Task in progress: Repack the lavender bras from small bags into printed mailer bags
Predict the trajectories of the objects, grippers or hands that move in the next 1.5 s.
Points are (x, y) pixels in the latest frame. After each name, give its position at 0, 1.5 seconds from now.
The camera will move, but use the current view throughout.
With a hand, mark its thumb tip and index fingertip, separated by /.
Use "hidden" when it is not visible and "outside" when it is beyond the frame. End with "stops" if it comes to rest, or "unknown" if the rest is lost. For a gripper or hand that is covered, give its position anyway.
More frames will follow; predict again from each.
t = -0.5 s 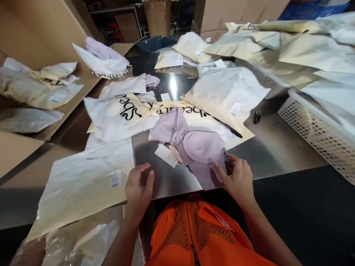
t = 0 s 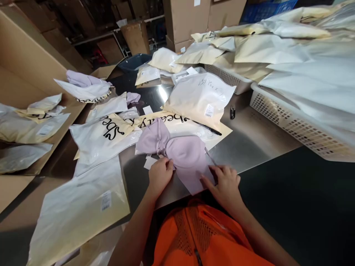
lavender bra with tags: (177, 154) (184, 160)
left hand: (172, 161)/(169, 169) (192, 180)/(192, 172)
right hand: (202, 175)/(208, 170) (196, 151)/(196, 150)

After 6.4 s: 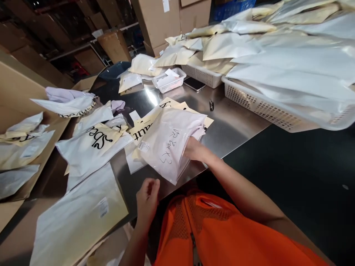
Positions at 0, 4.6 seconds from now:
plastic bag with handwriting: (171, 140) (198, 74)
white and cream bag with barcode: (93, 146) (34, 141)
left hand: (158, 180)/(158, 185) outside
right hand: (173, 148)/(173, 144) (198, 168)/(195, 161)

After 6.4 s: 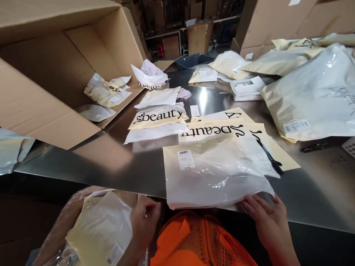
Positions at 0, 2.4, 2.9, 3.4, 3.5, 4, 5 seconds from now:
white and cream bag with barcode: (214, 171) (235, 170) (175, 159) (141, 153) (145, 156) stops
lavender bra with tags: hidden hidden hidden (230, 167) (227, 167) (242, 163) (237, 167)
left hand: (159, 201)/(156, 208) (193, 158)/(189, 152) unknown

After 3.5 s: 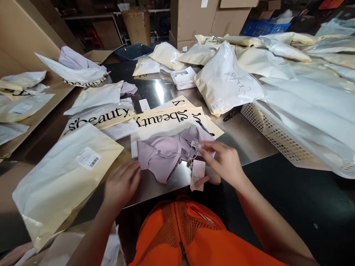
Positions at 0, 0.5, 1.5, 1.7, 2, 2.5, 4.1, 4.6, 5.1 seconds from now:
lavender bra with tags: (175, 151) (183, 144) (181, 148) (180, 149) (180, 147) (175, 148) (235, 174) (214, 179) (207, 175)
printed sbeauty mailer bag: (164, 127) (164, 127) (164, 127) (164, 127) (164, 127) (164, 127) (170, 132) (165, 137) (163, 147)
left hand: (138, 170)/(140, 165) (112, 159)/(116, 159) (110, 162)/(112, 161) (104, 162)/(110, 155) (103, 153)/(102, 145) (112, 157)/(111, 140) (164, 150)/(164, 144) (172, 152)/(165, 152) (177, 162)/(181, 156)
right hand: (201, 150)/(198, 144) (273, 99)/(261, 104) (285, 71)/(255, 98) (291, 68)/(272, 96) (305, 73)/(282, 94) (196, 65)/(185, 96) (229, 170)/(223, 170) (214, 170)/(200, 168) (205, 167)/(192, 163)

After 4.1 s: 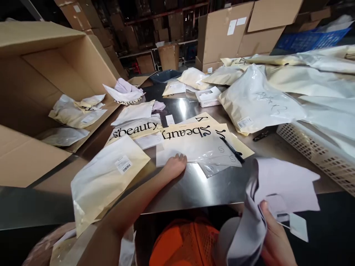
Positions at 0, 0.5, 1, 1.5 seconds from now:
lavender bra with tags: (266, 203) (239, 203) (230, 197) (237, 204)
printed sbeauty mailer bag: (191, 146) (186, 150) (184, 160) (188, 165)
left hand: (184, 163)/(185, 157) (192, 167)/(185, 166) (197, 178)/(202, 172) (209, 188)/(212, 182)
right hand: (259, 197)/(252, 196) (239, 192)/(223, 189) (228, 187)/(214, 181) (236, 196)/(223, 192)

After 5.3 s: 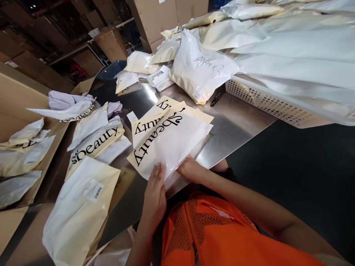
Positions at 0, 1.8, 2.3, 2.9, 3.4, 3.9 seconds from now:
white and cream bag with barcode: (80, 207) hidden (70, 216) (65, 240) (70, 222) (57, 228)
printed sbeauty mailer bag: (169, 140) (190, 51) hidden hidden hidden hidden
white and cream bag with bra inside: (114, 150) (114, 150) (114, 150) (114, 150) (114, 121) hidden
right hand: (178, 170)/(170, 174) outside/(316, 35) unknown

